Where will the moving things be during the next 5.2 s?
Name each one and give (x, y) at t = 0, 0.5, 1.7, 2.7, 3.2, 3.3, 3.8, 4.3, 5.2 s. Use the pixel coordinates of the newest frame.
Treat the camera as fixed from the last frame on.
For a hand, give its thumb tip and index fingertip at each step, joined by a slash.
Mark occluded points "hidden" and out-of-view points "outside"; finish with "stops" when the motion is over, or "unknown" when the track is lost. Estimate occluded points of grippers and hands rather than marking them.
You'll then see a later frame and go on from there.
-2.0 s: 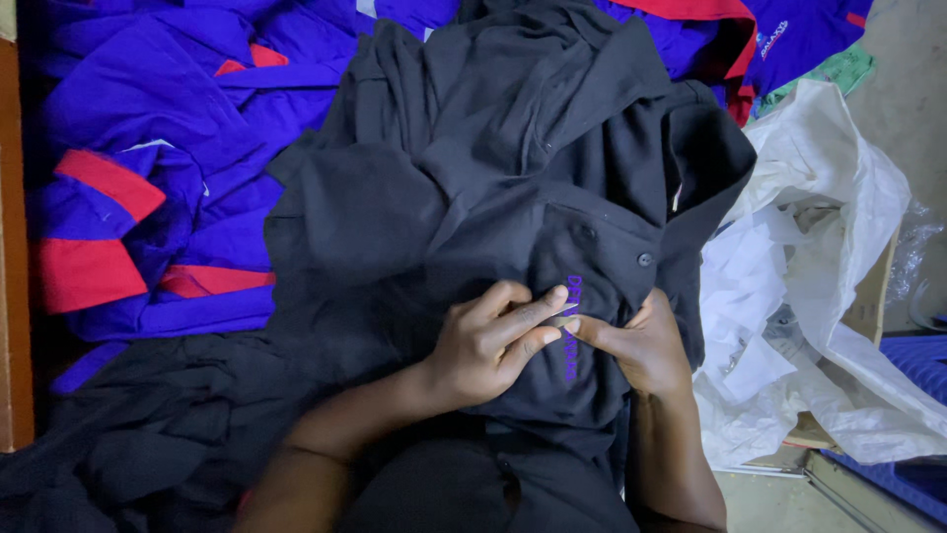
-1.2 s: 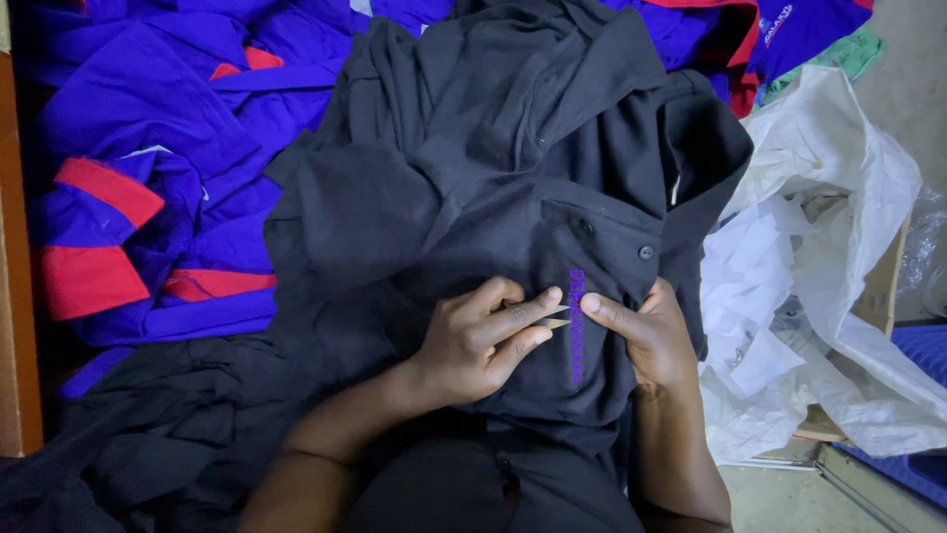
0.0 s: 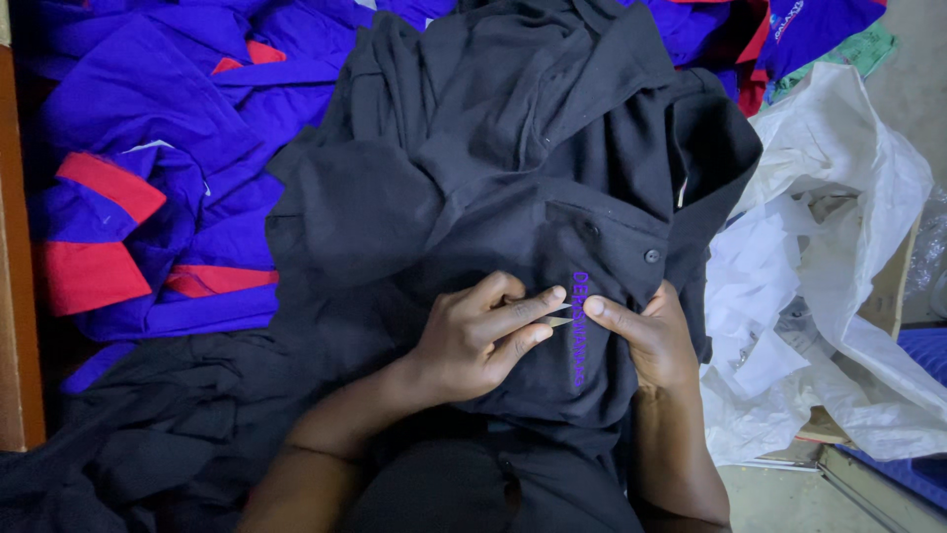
left hand: (547, 336)/(564, 300) (548, 338)/(565, 301) (552, 332)/(568, 307) (548, 340)/(564, 308) (549, 354)/(566, 322) (549, 354)/(566, 323) (551, 351)/(568, 318) (555, 342)/(570, 320) (557, 325)/(562, 295)
right hand: (583, 310)/(591, 278) (580, 311)/(589, 277) (581, 311)/(589, 280) (581, 309)/(586, 284) (584, 309)/(590, 285) (582, 309)/(589, 285) (582, 308)/(590, 282) (580, 301)/(584, 273) (561, 358)/(567, 310)

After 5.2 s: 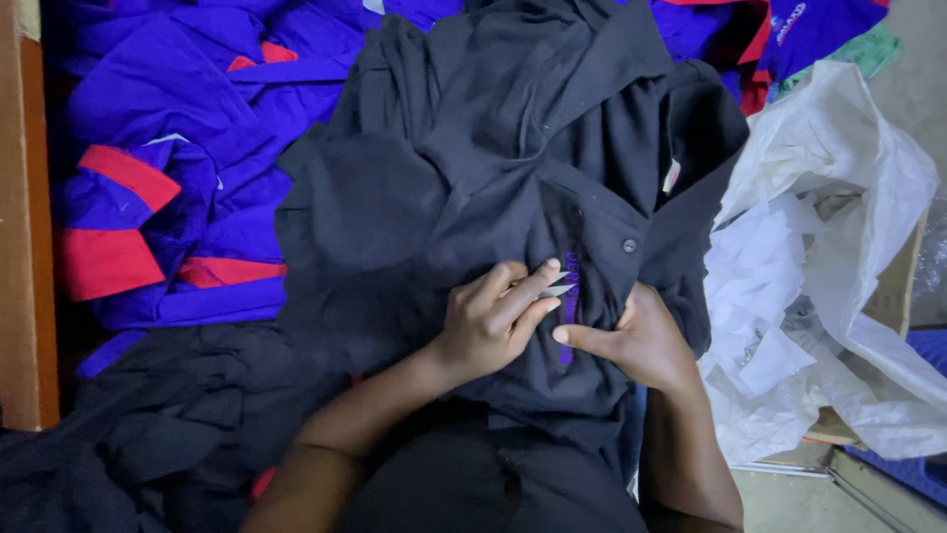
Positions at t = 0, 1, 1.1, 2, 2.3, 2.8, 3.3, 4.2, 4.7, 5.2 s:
thread snips: (555, 284) (557, 323) (558, 322) (558, 325) (556, 337) (558, 338) (559, 341) (564, 340) stops
left hand: (556, 309)/(560, 278) (553, 343)/(569, 312) (554, 344)/(570, 312) (556, 347)/(564, 320) (551, 359)/(563, 329) (552, 358)/(569, 329) (558, 360)/(570, 332) stops
right hand: (560, 342)/(566, 295) (581, 310)/(587, 298) (582, 313)/(587, 301) (583, 314)/(587, 304) (589, 312)/(592, 304) (585, 312)/(586, 300) (573, 328)/(580, 303) (579, 317)/(585, 288) stops

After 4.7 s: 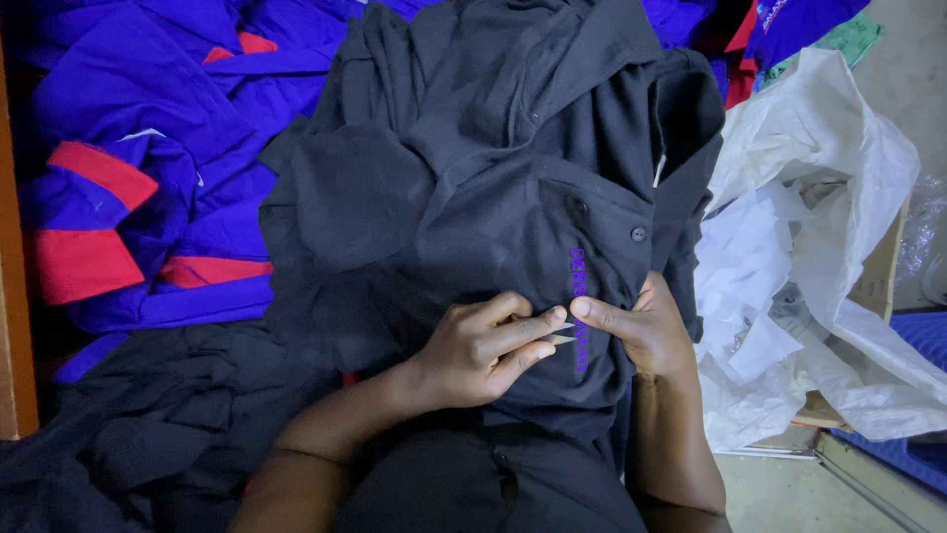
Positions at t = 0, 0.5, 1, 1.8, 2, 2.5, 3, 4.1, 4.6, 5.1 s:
thread snips: (556, 333) (561, 330) (554, 351) (551, 346) (551, 344) (559, 340) (559, 365) stops
left hand: (551, 354)/(565, 326) (552, 347)/(561, 331) (552, 369)/(560, 343) (548, 364)/(559, 343) (547, 363)/(559, 342) (552, 359)/(561, 346) (557, 383)/(566, 355) stops
right hand: (570, 308)/(576, 278) (566, 304)/(571, 282) (570, 305)/(574, 290) (571, 309)/(573, 284) (569, 308)/(571, 283) (564, 310)/(569, 291) (568, 305)/(574, 295) (568, 332)/(567, 308) stops

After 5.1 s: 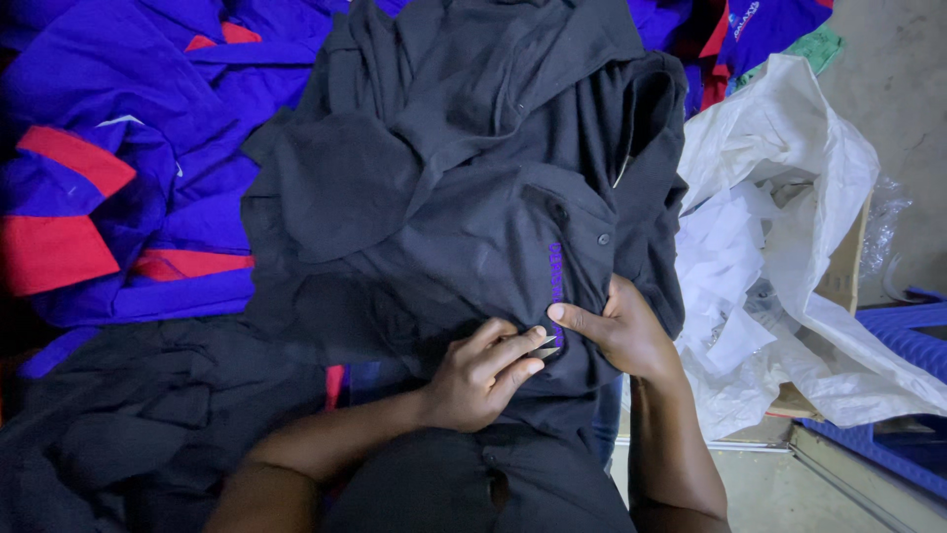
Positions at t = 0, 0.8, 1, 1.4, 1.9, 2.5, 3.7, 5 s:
thread snips: (542, 346) (544, 347) (544, 347) (542, 347) (542, 347) (543, 344) (543, 340) (553, 250)
black polo shirt with purple embroidery: (491, 203) (491, 206) (493, 207) (491, 207) (493, 206) (492, 207) (492, 206) (412, 298)
left hand: (541, 370)/(548, 344) (542, 371)/(550, 345) (541, 371)/(548, 345) (539, 371)/(548, 343) (538, 371)/(546, 344) (536, 363)/(544, 348) (537, 359)/(546, 341) (556, 275)/(588, 249)
right hand: (555, 315)/(549, 288) (556, 309)/(548, 281) (557, 313)/(551, 287) (555, 314)/(549, 286) (553, 315)/(550, 287) (553, 319)/(549, 293) (559, 326)/(555, 298) (664, 350)/(642, 349)

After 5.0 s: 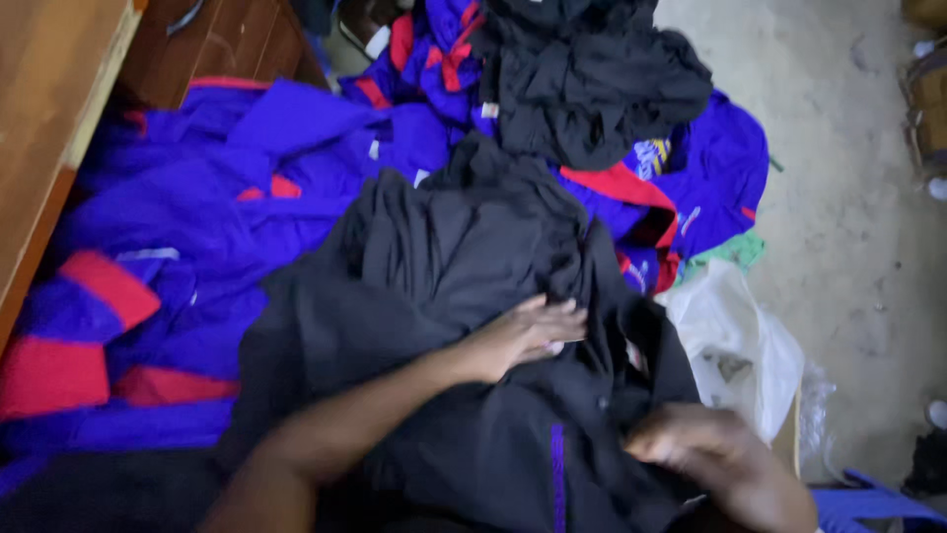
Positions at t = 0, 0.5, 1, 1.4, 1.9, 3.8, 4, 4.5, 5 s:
thread snips: (559, 341) (521, 425) (433, 320) hidden hidden hidden (459, 429) (505, 323) (420, 438)
black polo shirt with purple embroidery: (496, 363) (485, 363) (569, 300) (514, 313) (632, 67) stops
black polo shirt with purple embroidery: hidden hidden hidden hidden (533, 304) (567, 268) (551, 316) (555, 328) (535, 318)
left hand: (561, 362)/(587, 344) (555, 444)/(571, 454) (475, 313)/(457, 282) (416, 312)/(427, 296) (542, 486)/(515, 458) (385, 395)/(355, 337) (480, 454)/(476, 452) (524, 358)/(524, 304) (467, 378)/(467, 380)
right hand: (654, 436)/(634, 434) (557, 234)/(559, 236) (670, 214)/(667, 185) (554, 383)/(588, 278) (696, 304)/(686, 266) (931, 302)/(907, 300) (830, 248)/(860, 230) (696, 505)/(673, 480) (579, 397)/(578, 388)

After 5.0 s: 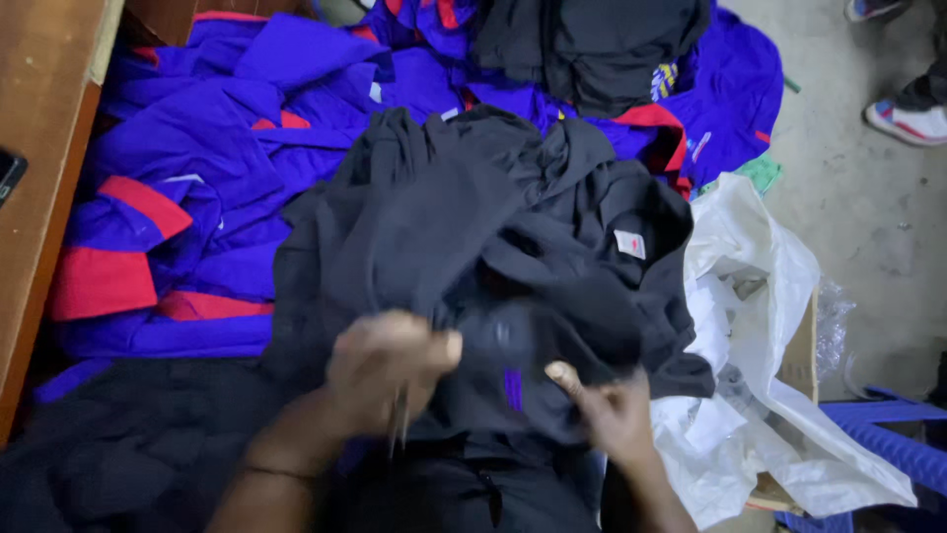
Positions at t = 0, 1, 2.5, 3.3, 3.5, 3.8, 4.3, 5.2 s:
thread snips: (400, 415) hidden hidden (517, 270) (518, 237) (513, 244) (528, 326) (533, 320)
black polo shirt with purple embroidery: (511, 296) (519, 284) (530, 280) stops
left hand: (443, 355)/(442, 357) (430, 294)/(432, 300) (507, 268)/(505, 244) (546, 264)/(519, 256) (549, 259)/(527, 210) (531, 274)/(526, 222) (536, 351)/(538, 305) (535, 342)/(540, 308)
right hand: (563, 371)/(562, 363) (589, 324)/(601, 277) (506, 342)/(507, 310) (554, 331)/(559, 295) (578, 300)/(572, 280) (559, 309)/(557, 278) (555, 322)/(565, 289) (558, 317)/(562, 283)

